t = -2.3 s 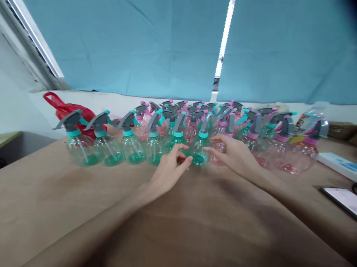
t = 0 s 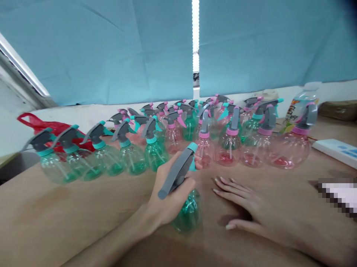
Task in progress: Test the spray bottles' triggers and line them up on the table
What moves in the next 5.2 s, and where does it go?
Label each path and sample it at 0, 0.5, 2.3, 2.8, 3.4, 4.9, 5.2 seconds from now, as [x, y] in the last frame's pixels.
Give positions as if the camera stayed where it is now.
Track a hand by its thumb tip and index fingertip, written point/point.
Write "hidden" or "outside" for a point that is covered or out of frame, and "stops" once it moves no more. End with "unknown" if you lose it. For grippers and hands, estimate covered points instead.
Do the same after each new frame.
left hand: [192, 177]/[191, 176] [192, 177]/[194, 171] [192, 176]/[194, 170] [192, 175]/[193, 169] [194, 176]/[200, 166] [194, 179]/[201, 156] [194, 178]/[203, 158]

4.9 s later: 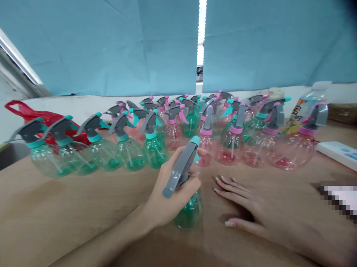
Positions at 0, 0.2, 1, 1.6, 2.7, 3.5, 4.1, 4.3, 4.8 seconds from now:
left hand: [196, 179]/[205, 154] [197, 178]/[207, 156] [196, 175]/[200, 165] [198, 175]/[199, 165] [194, 174]/[200, 172] [196, 169]/[196, 169] [197, 170]/[195, 171] [198, 174]/[197, 176] [199, 169]/[198, 164]

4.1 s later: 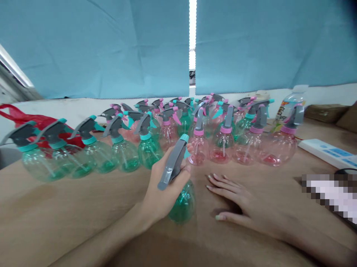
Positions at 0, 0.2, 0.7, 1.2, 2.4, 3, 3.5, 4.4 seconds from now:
green spray bottle: [180, 185] [179, 189] [179, 188] [172, 183] [172, 142] stops
pink spray bottle: [198, 142] [198, 142] [198, 142] [198, 142] [198, 142] [197, 142] [203, 163] [182, 197]
left hand: [187, 167]/[186, 169] [188, 171]/[187, 173] [189, 166]/[188, 162] [179, 181]/[165, 147] [155, 199]/[161, 195] [178, 180]/[183, 176] [203, 161]/[191, 141] [187, 173]/[193, 166]

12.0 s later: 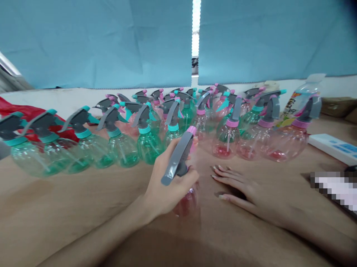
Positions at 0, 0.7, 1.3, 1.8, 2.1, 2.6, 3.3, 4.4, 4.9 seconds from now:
left hand: [189, 168]/[194, 149] [191, 166]/[194, 152] [193, 171]/[198, 148] [193, 171]/[204, 145] [191, 173]/[203, 156] unknown

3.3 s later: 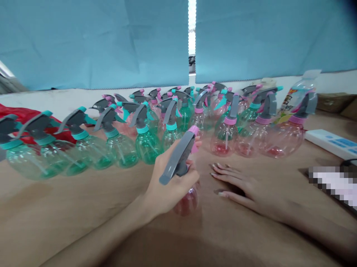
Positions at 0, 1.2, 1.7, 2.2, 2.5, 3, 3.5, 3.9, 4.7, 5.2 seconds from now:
pink spray bottle: [184, 180] [184, 180] [187, 178] [189, 176] [206, 172] [212, 167] [205, 147] [200, 136] [199, 132] [199, 132]
right hand: [223, 196]/[212, 174] [224, 196]/[212, 173] [223, 196]/[212, 174] [221, 196]/[211, 174] [216, 206]/[209, 170] [207, 186]/[215, 166] [207, 157]/[209, 144] [200, 146]/[206, 133] [239, 135]/[240, 126] [220, 136]/[229, 123]

